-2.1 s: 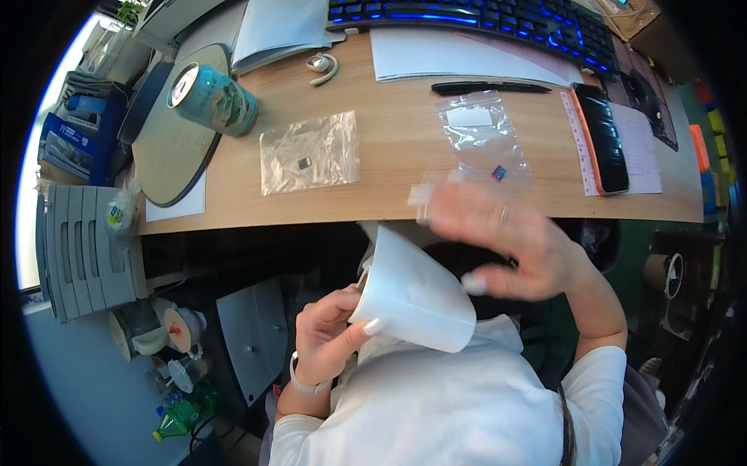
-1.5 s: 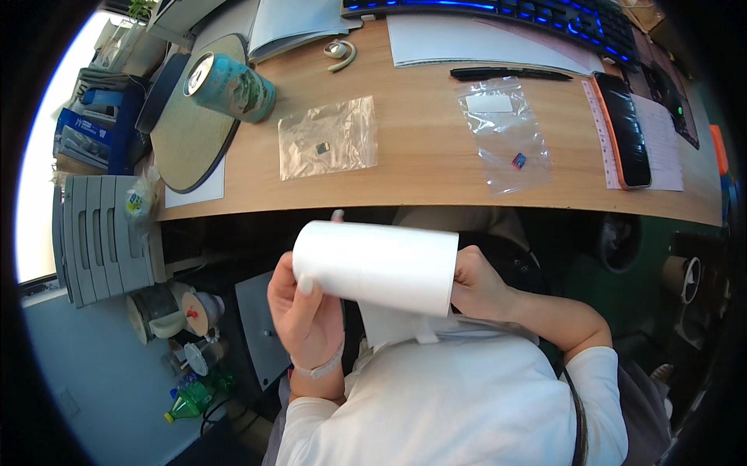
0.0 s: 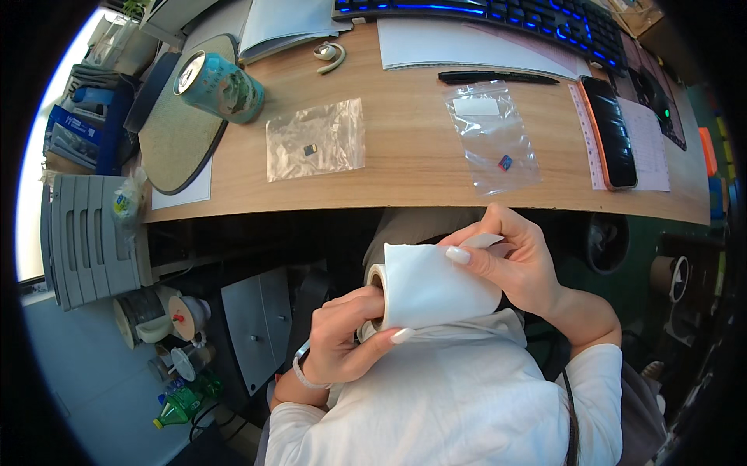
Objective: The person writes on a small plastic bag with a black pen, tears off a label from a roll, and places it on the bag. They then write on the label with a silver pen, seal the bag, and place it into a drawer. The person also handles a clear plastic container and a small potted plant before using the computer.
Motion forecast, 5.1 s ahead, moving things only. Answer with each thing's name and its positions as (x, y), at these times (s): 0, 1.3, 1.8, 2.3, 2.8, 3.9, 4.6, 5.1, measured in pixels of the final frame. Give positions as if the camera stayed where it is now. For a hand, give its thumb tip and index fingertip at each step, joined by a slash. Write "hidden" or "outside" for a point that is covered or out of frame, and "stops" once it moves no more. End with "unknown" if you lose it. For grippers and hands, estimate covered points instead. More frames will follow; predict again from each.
white label roll: (432, 285) (277, 70) (263, 44) stops
black pen: (497, 77) (504, 71) (567, 49) (524, 86) (507, 77) (484, 46) (430, 24) (430, 24)
small zip bag with white label and blue memory card: (493, 136) (493, 136) (493, 136) (494, 141) (501, 145) (503, 145) (506, 144) (510, 147)
left hand: (407, 331)/(397, 314) (264, 90)/(254, 76) (411, 176)/(446, 120) (464, 221)/(501, 184) (472, 221)/(500, 186) (482, 221)/(514, 183) (488, 217)/(524, 179) (492, 218)/(527, 180)
right hand: (460, 255)/(474, 257) (543, 110)/(540, 90) (582, 67)/(589, 57) (501, 94)/(507, 101) (477, 102)/(493, 115) (530, 64)/(541, 53) outside outside

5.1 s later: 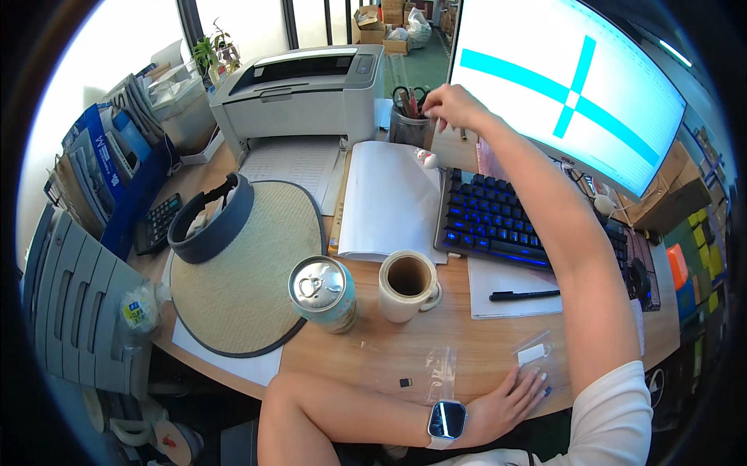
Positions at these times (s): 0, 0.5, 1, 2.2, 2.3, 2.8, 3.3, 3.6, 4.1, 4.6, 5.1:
right hand: (429, 112)/(424, 111) (437, 111)/(426, 106) (435, 80)/(434, 80) (521, 251)/(519, 238) (494, 187)/(489, 172) (431, 85)/(428, 81) (538, 305)/(537, 293) (525, 304)/(519, 291) (391, 74)/(406, 67) (393, 107)/(403, 99) (382, 80)/(395, 50)

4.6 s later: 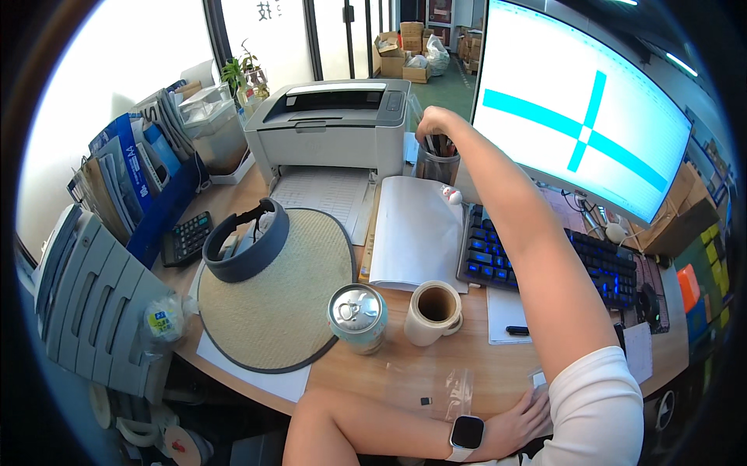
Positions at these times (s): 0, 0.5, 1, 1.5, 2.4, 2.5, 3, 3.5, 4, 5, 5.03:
black pen: (521, 331) (521, 331) (521, 331) (521, 331) (521, 331) (521, 331) (521, 331) (521, 331) (521, 331) (530, 338) (531, 346)
silver multicolor pen: hidden hidden (432, 83) (596, 277) (583, 403) (593, 402) (591, 424) (585, 379) (577, 372) (552, 363) (555, 370)
small zip bag with white label and blue memory card: (540, 386) (547, 388) (552, 388) (548, 387) (549, 388) (550, 389) (548, 389) (552, 389) (552, 386) (544, 407) (545, 407)
stack of white paper sheets: (507, 317) (507, 317) (507, 317) (507, 317) (507, 317) (507, 317) (507, 317) (507, 317) (507, 317) (522, 323) (520, 329)
left hand: (533, 435)/(553, 411) (528, 438)/(551, 415) (531, 434)/(550, 412) (537, 445)/(561, 408) (549, 450)/(539, 448) (550, 452)/(540, 449) (533, 465)/(527, 454) (514, 431)/(539, 415) (516, 428)/(545, 413) (522, 454)/(540, 438) (524, 454)/(541, 437)
right hand: (422, 142)/(431, 133) (412, 114)/(424, 85) (422, 51)/(442, 33) (619, 212)/(599, 198) (627, 370)/(595, 399) (634, 373)/(600, 405) (581, 429)/(561, 437) (565, 364)/(569, 377) (560, 362)/(565, 370) (537, 359)/(550, 345) (538, 365)/(551, 352)

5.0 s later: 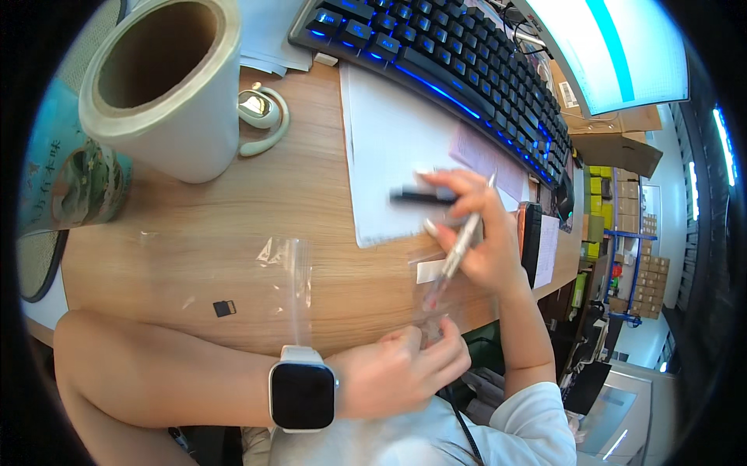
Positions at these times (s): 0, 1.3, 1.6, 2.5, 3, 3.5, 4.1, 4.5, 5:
black pen: (427, 197) (469, 146) stops
silver multicolor pen: (460, 245) (502, 211) (497, 211) (499, 210) (501, 201) stops
small zip bag with white label and blue memory card: (438, 296) (419, 223) stops
left hand: (411, 368)/(433, 344) (377, 297)/(402, 263) (381, 291)/(411, 257) (387, 291)/(413, 254) (378, 289)/(412, 255) (381, 289)/(414, 255) (388, 289)/(415, 253) unknown
right hand: (430, 228)/(458, 214) (439, 182)/(456, 209) (421, 175)/(445, 205) (426, 175)/(449, 206) (435, 171)/(459, 200) (426, 176)/(451, 204) (432, 168)/(453, 199) (430, 172)/(453, 203) (429, 172)/(454, 205)

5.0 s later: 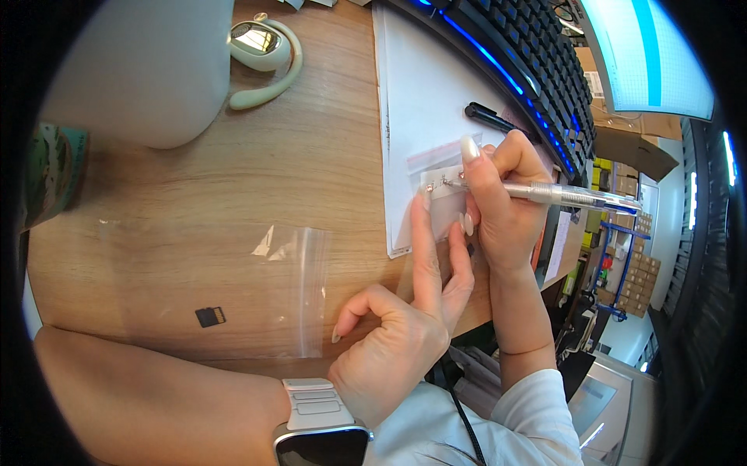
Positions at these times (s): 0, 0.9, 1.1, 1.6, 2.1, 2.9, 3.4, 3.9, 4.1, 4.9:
silver multicolor pen: (544, 193) (609, 231) (534, 195) (524, 203) stops
small zip bag with white label and blue memory card: (445, 206) (446, 203) (442, 206) (438, 215) (416, 378) (433, 299) (381, 313) (405, 313) (399, 313) (405, 327)
clear zip bag with black memory card: (223, 289) (223, 289) (223, 289) (223, 289) (223, 289) (223, 289) (206, 252) (340, 311) (350, 319) (373, 331)
left hand: (403, 281)/(434, 242) (393, 285)/(452, 255) (409, 324)/(456, 298) (417, 330)/(442, 313) (419, 380)/(440, 325) (309, 371)/(296, 339) (266, 303)/(277, 251) (340, 363)/(452, 317) (346, 366)/(468, 335) (434, 353)/(507, 353)
right hand: (466, 148)/(490, 190) (589, 155)/(562, 147) (529, 167)/(533, 158) (442, 204)/(466, 158) (436, 398)/(449, 398) (484, 299)/(468, 296) (448, 307)/(428, 300) (466, 306)/(455, 305) (456, 308)/(443, 305) (467, 331)/(445, 315)

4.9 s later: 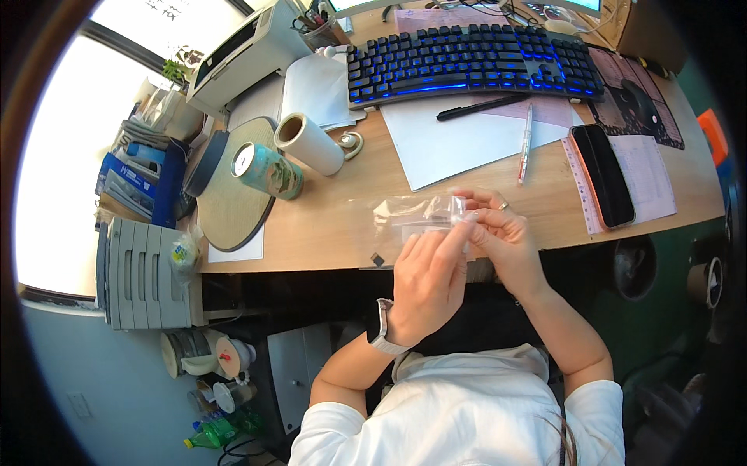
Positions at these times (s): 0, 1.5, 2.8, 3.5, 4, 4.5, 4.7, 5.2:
small zip bag with white label and blue memory card: (432, 231) (496, 246) (498, 269) (491, 291) (496, 293) (445, 256) (430, 270) (443, 279)
clear zip bag with black memory card: (409, 230) (486, 250) (505, 266) (502, 280) (496, 287) (443, 249) (428, 265) (440, 275)
left hand: (456, 250)/(465, 214) (420, 284)/(461, 252) (465, 310)/(479, 301) (449, 332)/(446, 258) (466, 273)/(477, 281) (430, 256)/(443, 233) (418, 257)/(420, 234) (432, 269)/(422, 269)
right hand: (464, 223)/(450, 217) (534, 219)/(519, 214) (526, 285)/(528, 272) (520, 303)/(520, 284) (511, 283)/(515, 277) (486, 232)/(479, 218) (460, 249)/(454, 237) (455, 263)/(457, 258)

